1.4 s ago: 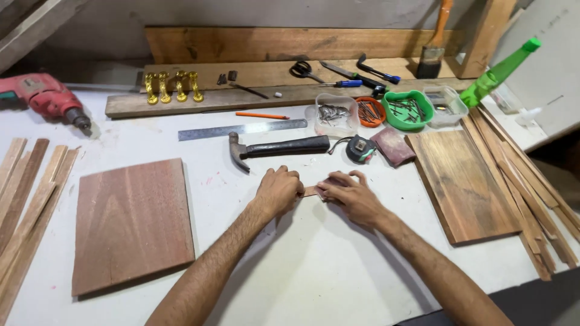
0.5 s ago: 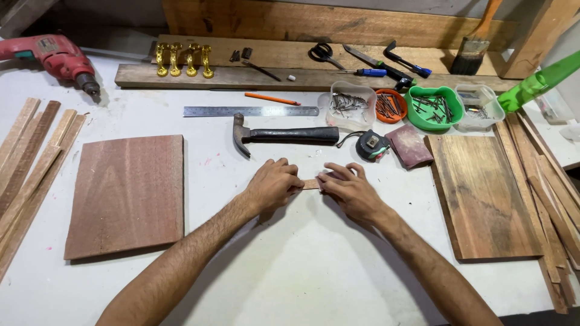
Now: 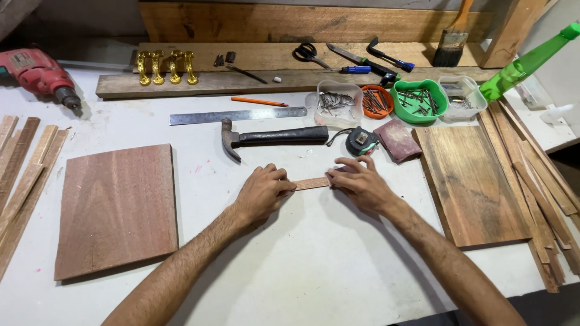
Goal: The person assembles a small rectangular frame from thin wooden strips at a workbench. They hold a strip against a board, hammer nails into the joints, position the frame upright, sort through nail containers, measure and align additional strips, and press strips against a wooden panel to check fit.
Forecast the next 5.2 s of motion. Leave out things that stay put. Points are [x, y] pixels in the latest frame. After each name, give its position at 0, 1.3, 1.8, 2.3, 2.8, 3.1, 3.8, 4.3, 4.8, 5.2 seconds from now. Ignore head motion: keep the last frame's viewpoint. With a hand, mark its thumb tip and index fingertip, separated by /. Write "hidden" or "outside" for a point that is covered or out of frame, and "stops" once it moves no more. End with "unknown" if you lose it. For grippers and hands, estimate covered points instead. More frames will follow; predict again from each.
small folded maroon sandpaper: [335, 177] [330, 185] hidden hidden hidden hidden hidden hidden hidden [318, 140]
left hand: [290, 192]/[291, 190] [300, 168]/[299, 164] [292, 157]/[295, 158] [289, 155]/[292, 159] [288, 157]/[294, 157] [285, 158]/[294, 157] [284, 156]/[290, 160] [287, 158]/[291, 156] [283, 159]/[290, 154] [318, 180]/[301, 167]
right hand: [336, 190]/[328, 179] [334, 198]/[329, 184] [304, 175]/[300, 167] [307, 181]/[305, 174] [316, 192]/[311, 185] [305, 175]/[301, 167] [311, 187]/[305, 180] [303, 165]/[299, 159] [308, 172]/[305, 166] [322, 144]/[323, 142]

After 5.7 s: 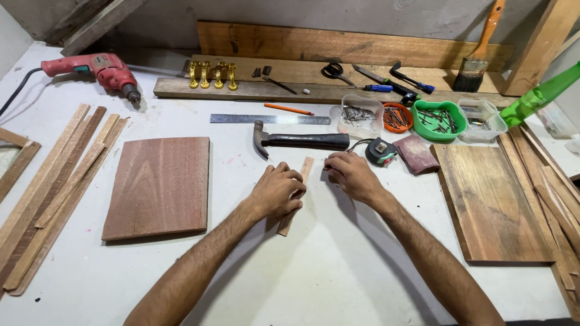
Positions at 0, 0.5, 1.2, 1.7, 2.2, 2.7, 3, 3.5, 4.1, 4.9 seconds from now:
left hand: [299, 203]/[300, 193] [296, 210]/[294, 193] [296, 211]/[293, 194] [294, 211]/[284, 194] [295, 210]/[285, 189] [295, 208]/[280, 187] [295, 210]/[279, 191] [295, 210]/[278, 193] stops
right hand: [330, 174]/[326, 165] [307, 170]/[303, 164] [302, 176]/[298, 169] [298, 185]/[296, 178] [296, 193]/[294, 185] [310, 194]/[303, 186] [313, 183]/[302, 170] [306, 176]/[300, 167] [312, 180]/[305, 172] [304, 165]/[304, 156]

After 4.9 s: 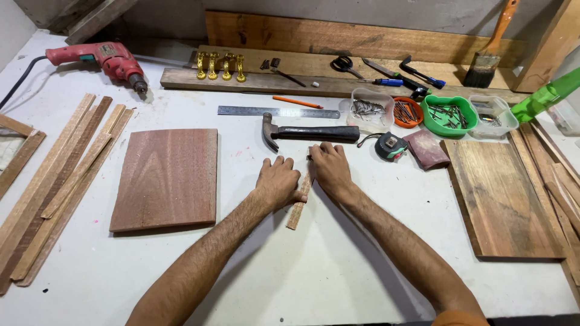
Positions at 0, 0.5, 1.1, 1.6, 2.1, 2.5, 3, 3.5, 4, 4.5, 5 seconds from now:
short thin wooden strip: [304, 190] [303, 189] [312, 190] [328, 169] [319, 169] [330, 168] [331, 166] [317, 169] [337, 160] [346, 168] [242, 160]
small folded maroon sandpaper: hidden hidden [350, 159] [356, 170] [330, 166] [365, 168] [369, 165] [325, 166] [394, 174] [409, 177] [409, 177]
left hand: [305, 206]/[287, 190] [305, 203]/[288, 187] [309, 173]/[310, 169] [308, 176]/[302, 171] [306, 176]/[300, 171] [307, 176]/[300, 172] [305, 178]/[299, 173] [304, 175]/[298, 170] [321, 164]/[315, 160] [322, 169]/[317, 165] [236, 144]/[221, 121]
right hand: [313, 159]/[313, 150] [317, 153]/[314, 148] [354, 167]/[353, 159] [360, 174]/[359, 172] [326, 176]/[324, 168] [361, 174]/[358, 166] [368, 174]/[362, 164] [327, 171]/[327, 167] [396, 179]/[395, 173] [369, 176]/[369, 153] [261, 168]/[261, 162]

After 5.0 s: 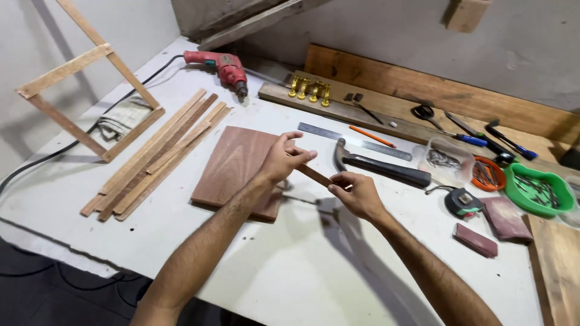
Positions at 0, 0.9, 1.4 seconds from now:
short thin wooden strip: [314, 176] [219, 162] [257, 173]
reddish-brown wooden board: [243, 170] [250, 178] [297, 192]
left hand: [317, 159]/[307, 137] [236, 164]/[226, 167] [279, 182]/[257, 170]
right hand: [329, 187]/[329, 182] [282, 170]/[292, 164] [324, 179]/[338, 171]

